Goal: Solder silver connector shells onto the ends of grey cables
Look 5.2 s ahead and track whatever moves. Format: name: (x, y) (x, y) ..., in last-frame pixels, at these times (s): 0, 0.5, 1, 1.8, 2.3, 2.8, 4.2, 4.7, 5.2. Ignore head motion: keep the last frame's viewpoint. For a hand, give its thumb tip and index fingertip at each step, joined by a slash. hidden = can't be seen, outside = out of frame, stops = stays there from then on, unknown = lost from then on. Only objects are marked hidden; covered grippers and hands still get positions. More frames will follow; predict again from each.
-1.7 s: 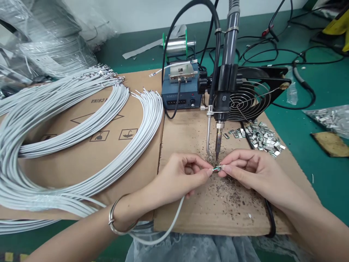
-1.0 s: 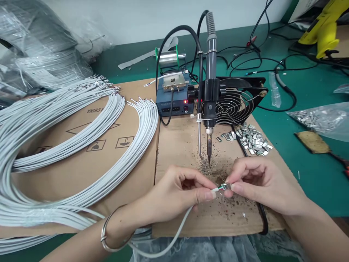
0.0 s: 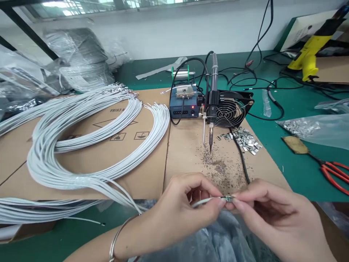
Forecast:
grey cable with silver connector: (203, 202) (203, 209) (200, 208) (205, 205) (217, 199) (221, 215) hidden hidden hidden
grey cable with stripped end: hidden hidden hidden hidden hidden hidden (141, 151) (114, 130) (219, 214)
left hand: (225, 202)/(221, 204) (224, 213)/(219, 214) (229, 214)/(214, 210) (221, 205)/(217, 204) (220, 205)/(215, 211) (225, 223)/(224, 231) (140, 160)/(143, 158) (109, 141)/(122, 145) (216, 229)/(225, 252)
right hand: (231, 201)/(236, 207) (230, 211)/(235, 218) (226, 200)/(233, 208) (227, 195)/(233, 202) (229, 192)/(235, 199) (226, 197)/(230, 205) unknown

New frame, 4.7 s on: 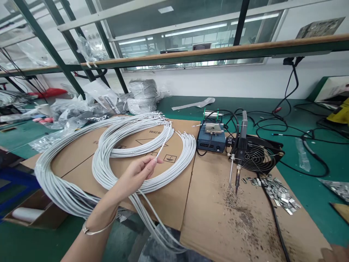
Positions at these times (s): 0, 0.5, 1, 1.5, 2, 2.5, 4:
grey cable with stripped end: (160, 151) outside outside outside outside outside outside
left hand: (157, 159)/(161, 163) outside outside outside outside outside outside

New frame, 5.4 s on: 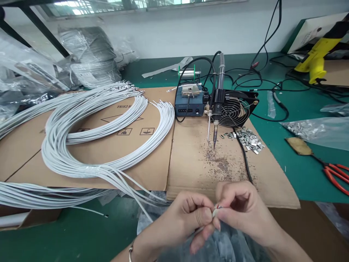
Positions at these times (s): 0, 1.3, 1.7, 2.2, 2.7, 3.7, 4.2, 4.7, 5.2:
grey cable with stripped end: (215, 213) (216, 208) (218, 208) (210, 190) (211, 187) (214, 196) (215, 196) (215, 193) (211, 192)
left hand: (215, 209)/(214, 228) (218, 212)/(216, 223) (218, 210)/(218, 223) (211, 192)/(213, 198) (212, 189)/(212, 198) (215, 195)/(214, 206) (216, 197)/(212, 206) (215, 194)/(213, 205) (210, 195)/(211, 201)
right hand: (213, 217)/(223, 217) (221, 206)/(218, 214) (222, 205)/(222, 217) (214, 189)/(212, 194) (212, 186)/(212, 189) (214, 197)/(218, 198) (214, 199)/(221, 199) (212, 194)/(221, 198) (216, 193)/(220, 205)

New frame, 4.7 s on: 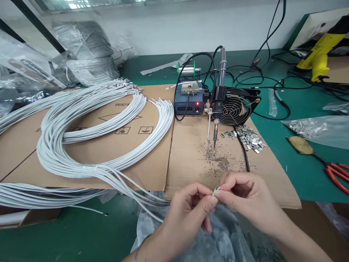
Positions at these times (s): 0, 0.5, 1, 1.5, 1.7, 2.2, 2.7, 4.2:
grey cable with stripped end: (215, 194) (211, 192) (211, 193) (214, 202) (215, 203) (214, 198) (215, 197) (212, 193)
left hand: (215, 195)/(212, 205) (210, 195)/(211, 202) (216, 197)/(215, 202) (218, 202)/(216, 213) (219, 203)/(218, 216) (214, 203)/(217, 210) (217, 201)/(214, 212) (220, 197)/(212, 200)
right hand: (212, 195)/(221, 199) (216, 194)/(220, 207) (218, 195)/(218, 192) (216, 195)/(213, 208) (220, 196)/(214, 207) (215, 193)/(213, 200) (216, 190)/(230, 202) (216, 189)/(222, 203)

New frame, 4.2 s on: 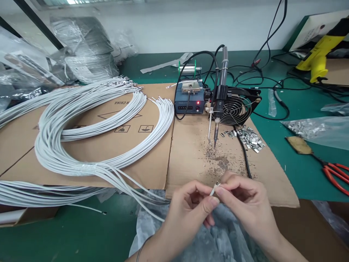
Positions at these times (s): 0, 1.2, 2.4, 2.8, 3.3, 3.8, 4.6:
grey cable with stripped end: (213, 191) (214, 191) (216, 189) (213, 186) (213, 180) (214, 182) (216, 183)
left hand: (221, 195)/(213, 198) (218, 190)/(209, 195) (216, 187)/(215, 196) (214, 184)/(211, 192) (216, 178)/(211, 187) (214, 179)/(211, 187) (217, 181)/(213, 191)
right hand: (217, 187)/(223, 201) (217, 187)/(222, 199) (228, 194)/(225, 193) (244, 187)/(241, 185) (217, 182)/(216, 183) (218, 183)/(220, 185) (220, 184)/(222, 187)

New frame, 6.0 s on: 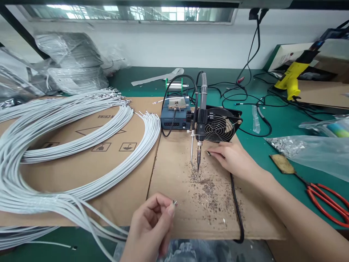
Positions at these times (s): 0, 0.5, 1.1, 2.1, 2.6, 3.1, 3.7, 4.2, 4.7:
grey cable with stripped end: (174, 205) (172, 204) (167, 207) (171, 208) (169, 221) (168, 223) (169, 223) (167, 226) (168, 217)
silver connector shell: (208, 153) (205, 162) (200, 177) (205, 190) (199, 202) (200, 191) (200, 191) (199, 191) (214, 188)
left hand: (178, 200)/(171, 216) (174, 198)/(168, 213) (194, 172)/(190, 175) (198, 183)/(192, 186) (199, 188)/(194, 196) (199, 188)/(194, 197) (198, 187)/(194, 194) (197, 188)/(193, 195) (195, 181)/(191, 187)
right hand: (215, 152)/(207, 152) (212, 157)/(214, 160) (197, 177)/(201, 177) (204, 187)/(205, 191) (195, 195)/(201, 204) (198, 191)/(200, 196) (203, 196)/(199, 195) (205, 200)/(195, 194) (215, 187)/(214, 191)

